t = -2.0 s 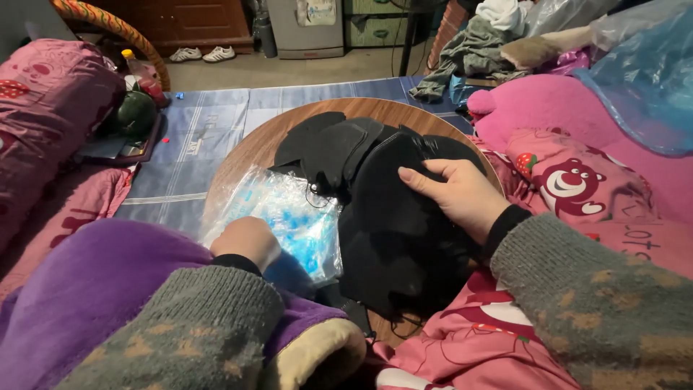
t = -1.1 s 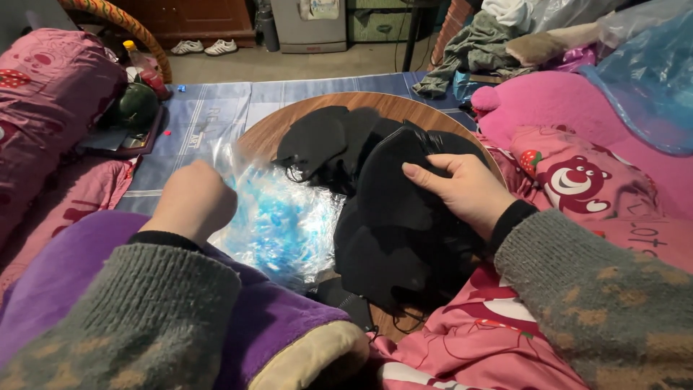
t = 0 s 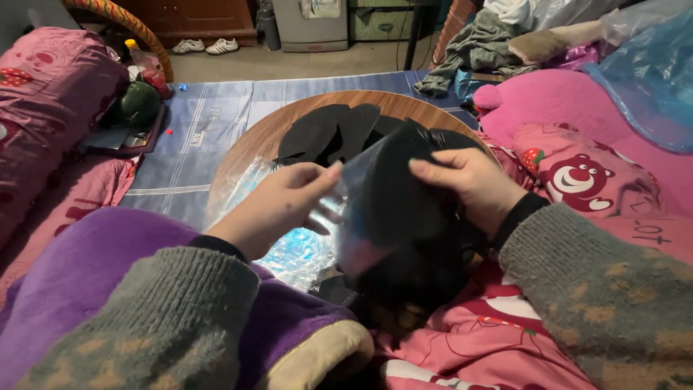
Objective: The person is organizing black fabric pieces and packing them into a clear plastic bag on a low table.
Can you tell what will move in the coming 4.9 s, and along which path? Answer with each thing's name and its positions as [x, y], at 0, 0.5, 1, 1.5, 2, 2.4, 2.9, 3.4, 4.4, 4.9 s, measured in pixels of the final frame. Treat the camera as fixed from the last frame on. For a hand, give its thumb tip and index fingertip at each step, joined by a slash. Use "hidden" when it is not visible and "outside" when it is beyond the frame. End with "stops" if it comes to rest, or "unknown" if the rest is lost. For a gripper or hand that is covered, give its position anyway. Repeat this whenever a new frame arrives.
clear plastic bag: [379, 206] [369, 189] [374, 204] [375, 207] [376, 202] [373, 210] [373, 213] [365, 209] [372, 213] [367, 203]
left hand: [346, 166]/[343, 192] [326, 157]/[325, 178] [323, 153]/[313, 152] [337, 177]/[336, 153] [344, 172]/[329, 151] [343, 179]/[337, 156] [333, 157]/[340, 177] [285, 136]/[313, 165] [336, 156]/[348, 164] [324, 148]/[358, 162]
right hand: [405, 169]/[403, 177] [411, 155]/[409, 161] [408, 159]/[407, 164] [407, 162]/[408, 171] [410, 157]/[409, 166] [407, 158]/[407, 166] [406, 159]/[404, 169] [404, 167]/[403, 175] [406, 166]/[407, 170] [411, 168]/[413, 171]

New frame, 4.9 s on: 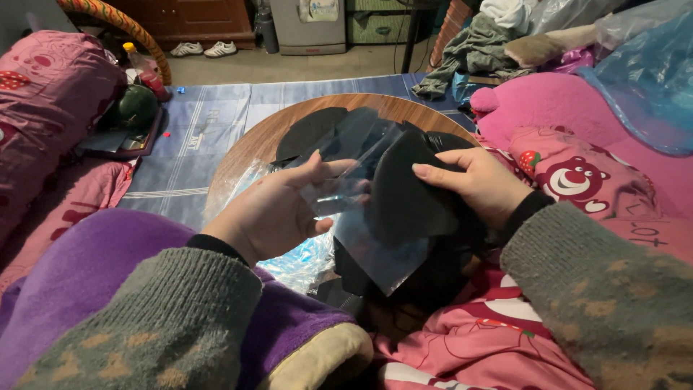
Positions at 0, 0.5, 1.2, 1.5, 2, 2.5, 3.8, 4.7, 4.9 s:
stack of black fabric masks: [412, 188] [413, 178] [390, 171] [388, 183] [387, 181] [393, 173] [389, 187] [381, 214] [380, 194]
clear plastic bag: [366, 206] [342, 151] [366, 149] [377, 154] [352, 140] [363, 146] [394, 165] [397, 203] [391, 183]
left hand: [323, 151]/[356, 165] [276, 121]/[322, 125] [352, 169]/[367, 166] [357, 175]/[372, 172] [362, 179]/[370, 140] [405, 208]/[404, 166] [456, 262]/[454, 192] [366, 180]/[369, 191] [357, 167]/[360, 175]
right hand: [409, 172]/[411, 174] [421, 161]/[412, 164] [389, 210]/[375, 191] [385, 212]/[370, 176] [380, 184]/[375, 178] [409, 155]/[402, 157] [413, 166]/[404, 166] [394, 199]/[393, 187] [428, 146]/[423, 164]

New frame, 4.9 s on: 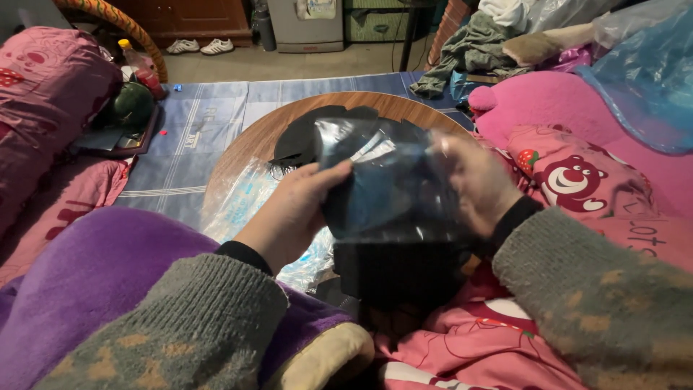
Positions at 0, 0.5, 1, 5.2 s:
stack of black fabric masks: [379, 193] [362, 161] [399, 181] hidden
clear plastic bag: [390, 182] [358, 147] [401, 175] hidden
left hand: [356, 166]/[359, 174] [346, 160]/[353, 156] [329, 132]/[358, 155] [389, 253]/[364, 277]
right hand: [428, 144]/[422, 163] [396, 180]/[386, 161] [430, 147]/[413, 146] [690, 209]/outside

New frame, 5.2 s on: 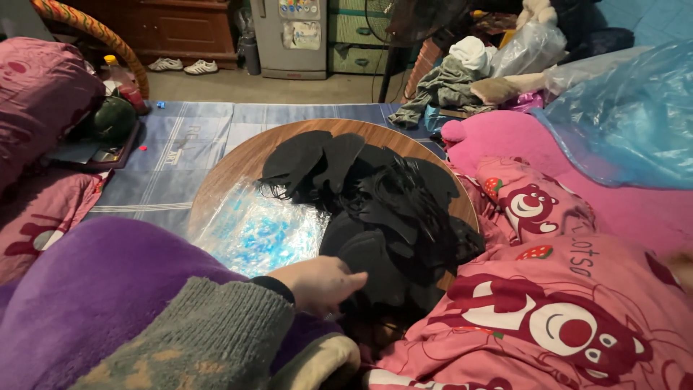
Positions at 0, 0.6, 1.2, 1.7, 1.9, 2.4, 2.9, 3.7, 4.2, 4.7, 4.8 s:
stack of black fabric masks: [368, 265] [360, 262] [364, 256] [348, 224] [362, 220] [367, 219] [365, 224] [344, 222] [363, 228] [368, 231] [368, 232]
black fabric mask: hidden hidden hidden hidden hidden hidden hidden [353, 202] [380, 218] [374, 224] [374, 224]
left hand: [371, 271]/[347, 294] [369, 296]/[342, 307] [377, 242]/[372, 272] [345, 204]/[359, 218] [352, 212]/[362, 216] [363, 214]/[374, 222] [357, 211]/[368, 220] [324, 181]/[354, 203] [370, 216]/[374, 220] [368, 211]/[379, 227] [368, 210]/[380, 228]
right hand: [625, 237]/[628, 233] [415, 169]/[429, 169] [406, 187]/[401, 171] [384, 226]/[368, 224] [404, 184]/[393, 176] [417, 195]/[430, 189] [430, 200]/[430, 184] [363, 231]/[350, 229] [386, 185]/[386, 175] [377, 189]/[378, 180] [376, 189]/[379, 181]

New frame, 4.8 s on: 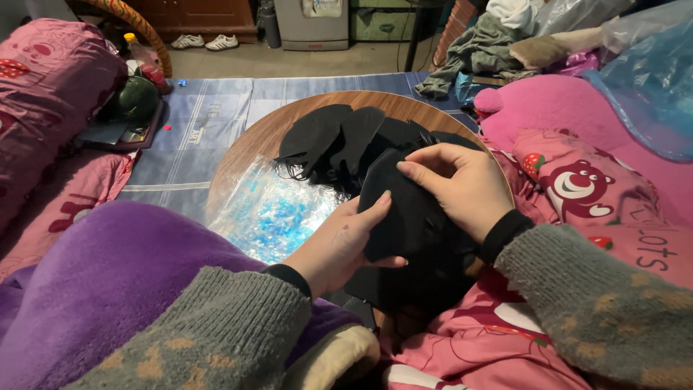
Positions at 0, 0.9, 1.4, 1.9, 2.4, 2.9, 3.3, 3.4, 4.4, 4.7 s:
stack of black fabric masks: [394, 211] [391, 205] [370, 195] [370, 196] [374, 198] [374, 200] [362, 207] [362, 207] [378, 208] [387, 201]
black fabric mask: hidden hidden hidden hidden hidden [430, 146] [376, 180] [378, 180] [389, 199] hidden
left hand: [394, 188]/[407, 207] [384, 184]/[400, 203] [351, 173]/[363, 188] [355, 180]/[365, 195] [362, 183]/[372, 199] [363, 182]/[373, 199] [371, 186]/[378, 197] [374, 186]/[380, 198] [339, 152]/[391, 185] [383, 178]/[394, 197]
right hand: [404, 165]/[407, 156] [398, 183]/[402, 169] [411, 187]/[414, 165] [447, 166]/[467, 161] [456, 174]/[457, 160] [434, 156]/[430, 138] [401, 193]/[380, 169] [404, 175]/[393, 152] [399, 175]/[404, 163] [398, 177]/[404, 170]

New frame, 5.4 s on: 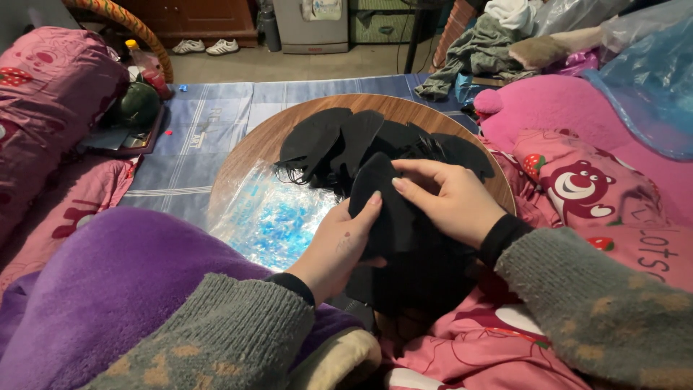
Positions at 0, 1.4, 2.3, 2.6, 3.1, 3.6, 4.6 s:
stack of black fabric masks: [384, 206] [364, 200] [362, 211] [357, 204] [366, 203] [385, 204] [368, 195]
black fabric mask: hidden [453, 164] [372, 183] [384, 177] [402, 170] [391, 198] hidden
left hand: [381, 187]/[389, 210] [356, 178]/[366, 197] [337, 158]/[367, 187] [358, 172]/[372, 193] [340, 156]/[374, 189] [363, 166]/[383, 194] [364, 180]/[369, 201]
right hand: [396, 184]/[391, 163] [458, 176]/[458, 159] [384, 209]/[375, 208] [395, 184]/[393, 169] [422, 153]/[424, 147] [400, 176]/[401, 166] [399, 194]/[399, 163]

